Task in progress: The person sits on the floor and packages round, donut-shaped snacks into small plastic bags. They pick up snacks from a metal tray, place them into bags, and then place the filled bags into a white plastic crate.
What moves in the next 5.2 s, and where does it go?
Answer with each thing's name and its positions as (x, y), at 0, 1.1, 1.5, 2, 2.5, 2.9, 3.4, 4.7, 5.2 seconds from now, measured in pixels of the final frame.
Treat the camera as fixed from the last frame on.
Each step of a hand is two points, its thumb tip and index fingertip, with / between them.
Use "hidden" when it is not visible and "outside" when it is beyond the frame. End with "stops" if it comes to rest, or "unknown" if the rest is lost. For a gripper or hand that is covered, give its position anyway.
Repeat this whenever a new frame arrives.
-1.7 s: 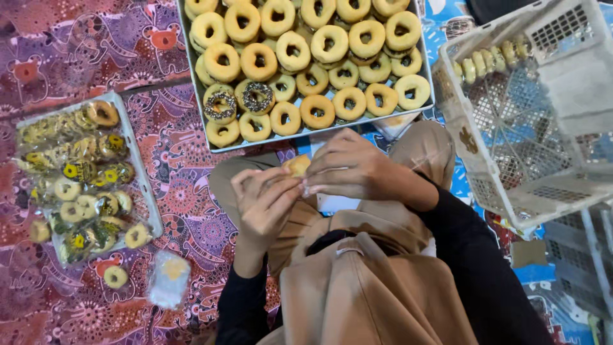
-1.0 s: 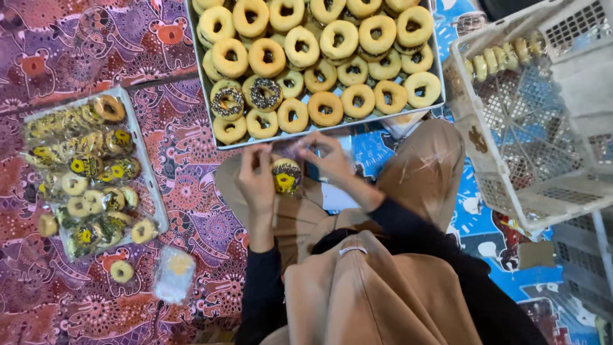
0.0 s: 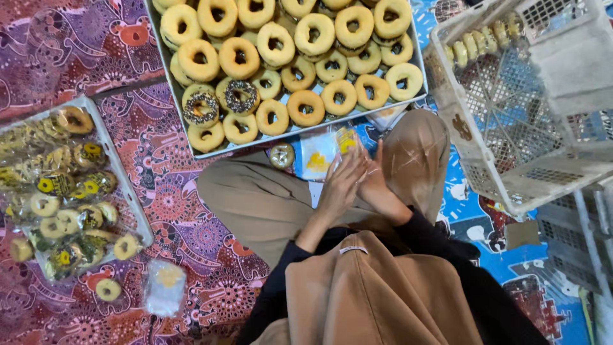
golden-brown donut: (306, 108) (265, 148) (297, 171) (309, 175) (305, 182) (284, 202) (273, 200) (285, 156) (285, 156)
clear plastic bag with yellow logo: (347, 144) (259, 147) (294, 174) (307, 189) (303, 192) (283, 209) (273, 200) (285, 156) (285, 156)
clear plastic bag with yellow logo: hidden hidden hidden hidden hidden (315, 161) (315, 161) (317, 163) (354, 156)
left hand: (354, 174)/(351, 156) (241, 152)/(235, 129) (273, 156)/(269, 143) (309, 186)/(301, 183) (303, 202)/(296, 201) (280, 205)/(278, 204) (261, 197)/(255, 194) (382, 235)/(376, 233) (355, 186)/(356, 170)
right hand: (338, 172)/(337, 161) (280, 167)/(280, 136) (292, 175)/(282, 164) (310, 199)/(309, 190) (327, 204)/(316, 203) (364, 160)/(361, 145) (286, 191)/(285, 196) (318, 134)/(319, 116) (344, 177)/(342, 151)

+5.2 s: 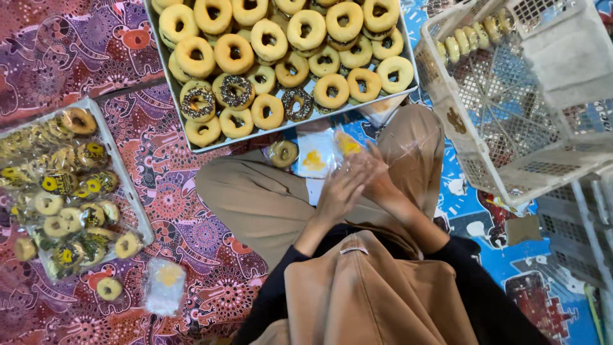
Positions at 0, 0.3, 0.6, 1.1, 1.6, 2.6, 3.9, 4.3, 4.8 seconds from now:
bagged donut: hidden hidden hidden hidden hidden hidden (288, 164) (272, 172) (324, 188)
golden-brown donut: (283, 153) (283, 153) (283, 153) (283, 153) (283, 153) (283, 153) (289, 160) (274, 166) (320, 176)
golden donut: (331, 91) (331, 91) (328, 89) (276, 127) (322, 173) (285, 156) (288, 152) (272, 156) (328, 158)
clear plastic bag with yellow logo: (283, 153) (283, 153) (283, 153) (283, 153) (283, 153) (283, 153) (289, 160) (274, 166) (320, 176)
clear plastic bag with yellow logo: (349, 147) (264, 144) (251, 128) (273, 122) (321, 169) (285, 159) (287, 150) (271, 155) (331, 156)
left hand: (353, 181)/(353, 165) (244, 134)/(251, 131) (229, 129)/(238, 123) (264, 134)/(249, 100) (304, 136)/(306, 132) (288, 175)/(279, 180) (294, 156)/(277, 135) (275, 167)/(259, 149) (296, 213)/(293, 169)
right hand: (342, 173)/(340, 148) (318, 150)/(309, 126) (333, 110)/(334, 79) (302, 149)/(299, 123) (318, 144)/(314, 131) (308, 181)/(294, 176) (289, 150)/(301, 154) (272, 172)/(274, 152) (323, 191)/(321, 149)

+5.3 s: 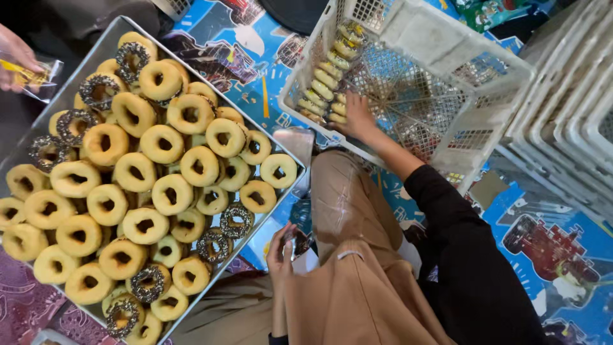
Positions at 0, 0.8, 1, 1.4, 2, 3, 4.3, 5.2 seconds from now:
golden-brown donut: (258, 197) (258, 197) (258, 197) (258, 197) (256, 176) outside outside (216, 339)
clear plastic bag with yellow logo: hidden (259, 259) (261, 261) (257, 262) (194, 288) outside outside (216, 344)
left hand: (291, 242)/(288, 225) (300, 243)/(272, 231) (297, 240)/(276, 231) (304, 238)/(300, 227) (189, 264)/(196, 250) (233, 269)/(232, 263) (205, 301)/(208, 297) (209, 309)/(211, 310)
right hand: (328, 120)/(347, 82) (265, 235)/(257, 225) (261, 221)/(255, 216) (297, 239)/(283, 225) (264, 177)/(274, 152) (252, 276)/(238, 270) (251, 227)/(245, 224) (240, 272)/(243, 274)

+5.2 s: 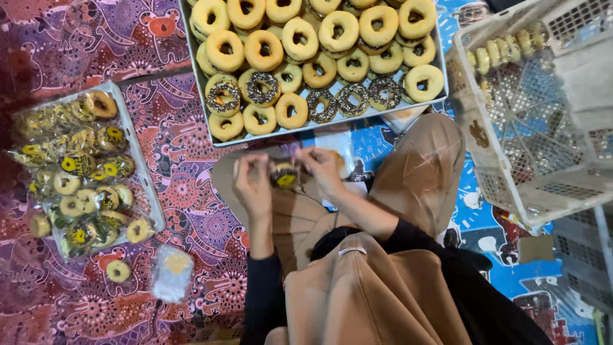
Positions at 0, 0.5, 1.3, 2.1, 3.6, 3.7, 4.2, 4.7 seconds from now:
golden-brown donut: (284, 174) (297, 146) (297, 150) (297, 150) (297, 150) (297, 150) (297, 150) hidden
pale yellow donut: (423, 83) (423, 83) (423, 83) (314, 122) (335, 150) (317, 161) (284, 187) (305, 152)
clear plastic bag with yellow logo: (284, 176) (297, 146) (297, 150) (297, 150) (297, 150) (297, 150) (297, 150) hidden
clear plastic bag with yellow logo: (335, 156) (332, 162) (320, 151) (307, 118) (333, 153) (316, 164) (284, 187) (305, 153)
left hand: (266, 161)/(265, 164) (294, 138)/(288, 142) (305, 137)/(309, 133) (290, 124)/(303, 99) (325, 168)/(324, 160) (309, 174)/(303, 166) (271, 183)/(269, 185) (304, 151)/(294, 137)
right hand: (298, 159)/(296, 163) (330, 148)/(328, 127) (365, 153)/(373, 125) (322, 144)/(324, 115) (349, 168)/(349, 153) (380, 154)/(385, 134) (296, 184)/(299, 189) (327, 146)/(329, 140)

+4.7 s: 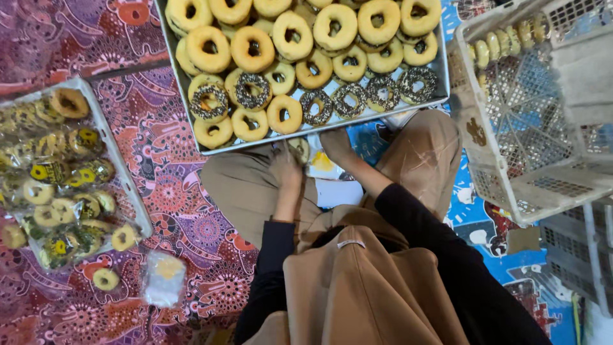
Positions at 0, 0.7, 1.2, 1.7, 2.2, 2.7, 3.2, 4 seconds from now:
chocolate sprinkle donut: (252, 91) (252, 91) (285, 167) (262, 147) (318, 178) (286, 193) (281, 204) (306, 160)
clear plastic bag with yellow logo: (324, 159) (244, 169) (229, 147) (253, 140) (317, 173) (284, 188) (281, 203) (302, 160)
left hand: (296, 148)/(285, 133) (241, 170)/(226, 154) (202, 151)/(212, 138) (249, 140)/(225, 117) (307, 180)/(302, 175) (262, 171)/(258, 168) (271, 206)/(269, 210) (295, 149)/(270, 130)
right hand: (320, 141)/(321, 134) (280, 185)/(272, 150) (296, 174)/(302, 138) (276, 167)/(275, 143) (330, 165)/(321, 154) (379, 155)/(381, 134) (293, 195)/(293, 198) (283, 154)/(291, 135)

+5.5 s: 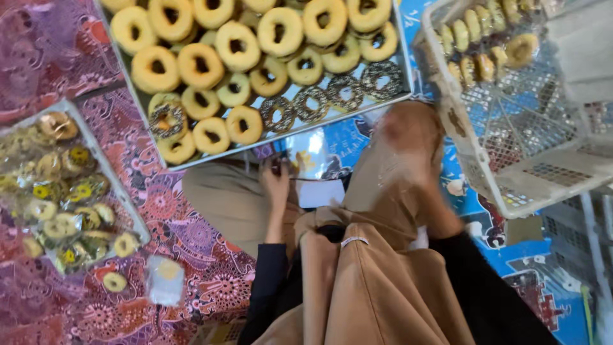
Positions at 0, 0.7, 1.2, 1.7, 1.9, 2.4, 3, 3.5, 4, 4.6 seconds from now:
chocolate sprinkle donut: (167, 120) (167, 120) (167, 120) (167, 120) (167, 120) (175, 112) (222, 189) (240, 191) (256, 218) (254, 194)
clear plastic bag with yellow logo: (306, 157) (303, 160) (301, 152) (185, 198) (166, 214) (185, 191) (230, 170) (254, 177) (277, 192) (262, 180)
left hand: (287, 157)/(282, 150) (295, 157)/(294, 152) (306, 149)/(294, 139) (158, 214)/(162, 204) (126, 231)/(134, 217) (158, 197)/(166, 182) (210, 180)/(204, 149) (229, 165)/(229, 140) (273, 201)/(262, 205) (234, 161)/(236, 160)
right hand: (388, 124)/(379, 115) (295, 145)/(294, 128) (311, 154)/(309, 151) (225, 201)/(218, 173) (184, 131)/(223, 105) (195, 118)/(203, 89) (250, 191)/(243, 160) (262, 196)/(252, 191) (284, 205)/(278, 198) (288, 161)/(280, 148)

